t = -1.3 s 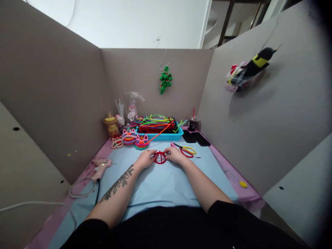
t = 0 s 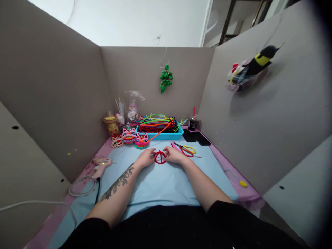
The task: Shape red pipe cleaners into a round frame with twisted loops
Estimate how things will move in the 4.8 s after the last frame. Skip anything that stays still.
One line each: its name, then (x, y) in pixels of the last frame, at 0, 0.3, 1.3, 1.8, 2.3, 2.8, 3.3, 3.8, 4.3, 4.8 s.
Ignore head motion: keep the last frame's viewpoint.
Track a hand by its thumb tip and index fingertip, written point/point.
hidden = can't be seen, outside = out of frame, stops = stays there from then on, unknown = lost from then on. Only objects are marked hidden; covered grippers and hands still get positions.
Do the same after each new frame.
round red pipe cleaner frame: (160, 157) (159, 157) (160, 157) (160, 158) (160, 158) (159, 156) (154, 151) (156, 152) (159, 144) (157, 144)
left hand: (155, 158)/(156, 149) (154, 158)/(156, 149) (154, 158)/(155, 148) (156, 159)/(156, 149) (155, 159)/(156, 148) (154, 153)/(156, 146) (153, 147)/(152, 143) (153, 146)/(155, 146) stops
right hand: (167, 161)/(163, 153) (166, 161)/(163, 153) (164, 163)/(163, 152) (171, 159)/(165, 152) (169, 159)/(166, 155) (164, 158)/(162, 159) (163, 152)/(164, 155) (160, 149)/(159, 151) (163, 146)/(162, 147) (160, 147)/(159, 148)

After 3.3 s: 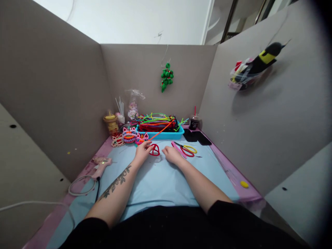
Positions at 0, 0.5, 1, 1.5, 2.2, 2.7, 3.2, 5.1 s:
round red pipe cleaner frame: (154, 150) (156, 151) (159, 143) (157, 143) (158, 146) (151, 143) (148, 140) (147, 146)
left hand: (153, 146)/(152, 142) (153, 145)/(155, 145) (155, 146)/(154, 146) (153, 145)/(155, 147) (158, 150)/(158, 154) (151, 145)/(151, 150) (147, 143)/(148, 143) (144, 144)/(139, 145)
right hand: (163, 151)/(164, 154) (160, 148)/(159, 150) (163, 145)/(162, 146) (160, 146)/(159, 147) (167, 146)/(165, 140) (165, 147)/(161, 141) (165, 142)/(164, 144) (174, 156)/(174, 158)

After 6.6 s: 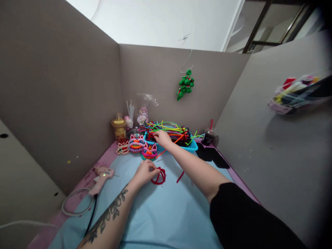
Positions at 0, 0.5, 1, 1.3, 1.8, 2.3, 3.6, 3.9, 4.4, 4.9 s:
round red pipe cleaner frame: (159, 176) (159, 176) (159, 176) (158, 175) (158, 175) (158, 175) (158, 175) (158, 175) (160, 175) (166, 167)
long red pipe cleaner: hidden hidden hidden (137, 126) (184, 179) (192, 217) (192, 224) (192, 224) (192, 222) (193, 221)
left hand: (160, 170)/(157, 172) (157, 168)/(157, 169) (156, 166)/(155, 167) (150, 161)/(150, 162) (162, 158)/(165, 160) (173, 169)/(170, 169) (168, 169)/(169, 172) (159, 163)/(157, 160) (163, 168)/(160, 161) (166, 165)/(164, 158)
right hand: (155, 136)/(153, 137) (149, 138)/(147, 138) (145, 135)/(144, 136) (138, 119)/(135, 118) (173, 154)/(168, 155) (174, 168)/(170, 168) (172, 172)/(171, 171) (173, 171)/(172, 172) (172, 171)/(171, 173) (174, 170)/(173, 170)

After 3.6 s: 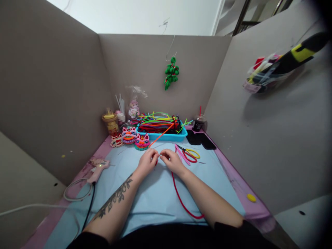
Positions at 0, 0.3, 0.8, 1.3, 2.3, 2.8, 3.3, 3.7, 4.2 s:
round red pipe cleaner frame: (150, 161) (150, 161) (152, 161) (157, 153) (156, 153) (158, 156) stops
long red pipe cleaner: (178, 196) (179, 196) (179, 195) (179, 194) (178, 196) (174, 195) (174, 194) (172, 194) (170, 193)
left hand: (158, 155)/(159, 157) (149, 151)/(148, 148) (154, 155)/(152, 150) (155, 152)/(154, 146) (157, 152)/(156, 147) (158, 154)/(158, 150) stops

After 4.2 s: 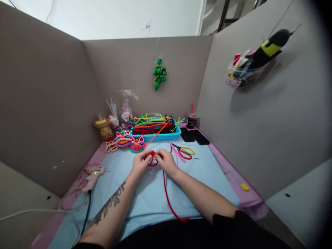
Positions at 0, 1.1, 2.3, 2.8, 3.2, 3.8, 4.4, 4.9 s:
round red pipe cleaner frame: (153, 159) (152, 159) (153, 153) (155, 159) (154, 159) (154, 158) (149, 152) (150, 153)
long red pipe cleaner: (166, 192) (161, 192) (153, 187) (166, 188) (173, 190) (170, 188) (170, 188) (166, 187)

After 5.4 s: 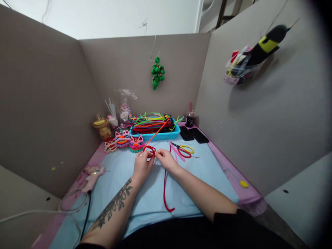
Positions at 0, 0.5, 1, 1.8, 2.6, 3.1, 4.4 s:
long red pipe cleaner: (164, 186) (160, 190) (160, 185) (162, 184) (175, 185) (174, 187) (185, 189)
left hand: (153, 157)/(152, 158) (154, 157)/(153, 158) (153, 155)/(149, 153) (151, 153)/(144, 151) (150, 153)/(143, 151) (152, 155)/(146, 151) (151, 155)/(147, 151)

